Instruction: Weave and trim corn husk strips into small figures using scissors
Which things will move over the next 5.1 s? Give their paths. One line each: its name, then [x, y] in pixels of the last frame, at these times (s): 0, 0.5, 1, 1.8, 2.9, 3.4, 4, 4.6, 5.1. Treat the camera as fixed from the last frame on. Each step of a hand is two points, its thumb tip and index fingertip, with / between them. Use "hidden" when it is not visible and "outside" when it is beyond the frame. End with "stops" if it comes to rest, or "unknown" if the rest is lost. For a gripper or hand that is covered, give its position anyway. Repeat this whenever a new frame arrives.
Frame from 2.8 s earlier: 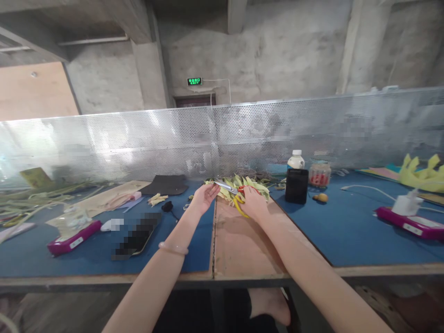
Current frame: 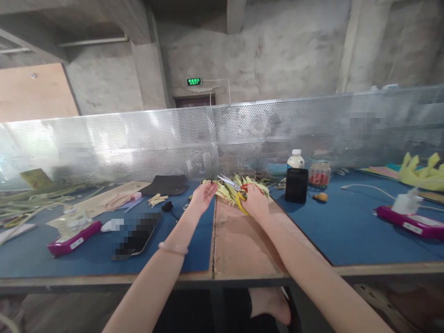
left hand: [205, 179]/[208, 178] [207, 180]/[210, 179] [206, 182]/[211, 182] [212, 183]/[215, 184] [215, 185]/[217, 184] stops

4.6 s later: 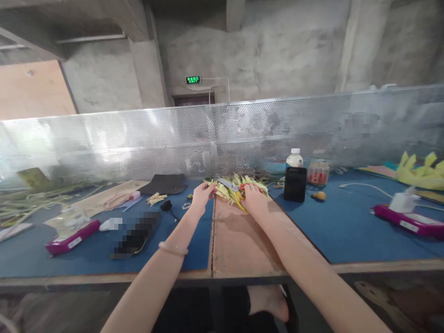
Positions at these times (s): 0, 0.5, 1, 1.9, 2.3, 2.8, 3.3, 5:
scissors with red and yellow handles: [236, 189] [236, 189] [241, 185] [238, 186] [238, 187] [240, 188] [246, 185] [237, 189]
right hand: [240, 195]/[243, 189] [240, 194]/[243, 189] [243, 190]/[247, 185] [240, 191]/[247, 186] [241, 191]/[247, 187] [243, 191]/[249, 187] [249, 189]/[254, 184] [241, 193]/[245, 187]

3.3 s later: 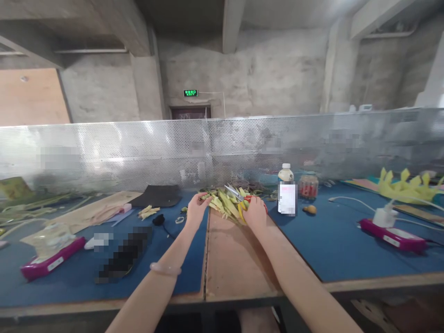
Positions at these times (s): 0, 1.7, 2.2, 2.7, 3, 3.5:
scissors with red and yellow handles: [241, 199] [231, 203] stops
right hand: [243, 202]/[248, 198] [235, 207]/[239, 201] [235, 207]/[239, 202] unknown

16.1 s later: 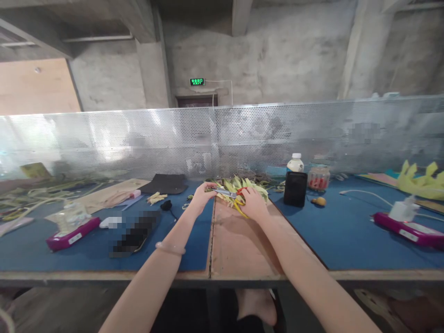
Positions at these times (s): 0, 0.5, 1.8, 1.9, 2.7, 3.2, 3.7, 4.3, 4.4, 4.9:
scissors with red and yellow handles: [233, 195] [234, 195] [237, 190] [238, 189] [252, 198] [255, 209] stops
small woven green corn husk piece: [212, 189] [213, 189] [209, 191] [209, 193] [222, 199] [222, 211] stops
left hand: [216, 185]/[217, 183] [216, 185]/[217, 183] [208, 180]/[211, 179] [209, 180]/[212, 180] [225, 199]/[224, 199] [224, 209]/[221, 209] stops
right hand: [237, 200]/[240, 193] [237, 200]/[240, 193] [238, 194]/[243, 190] [239, 193]/[244, 188] [255, 200]/[256, 197] [257, 207]/[259, 205] stops

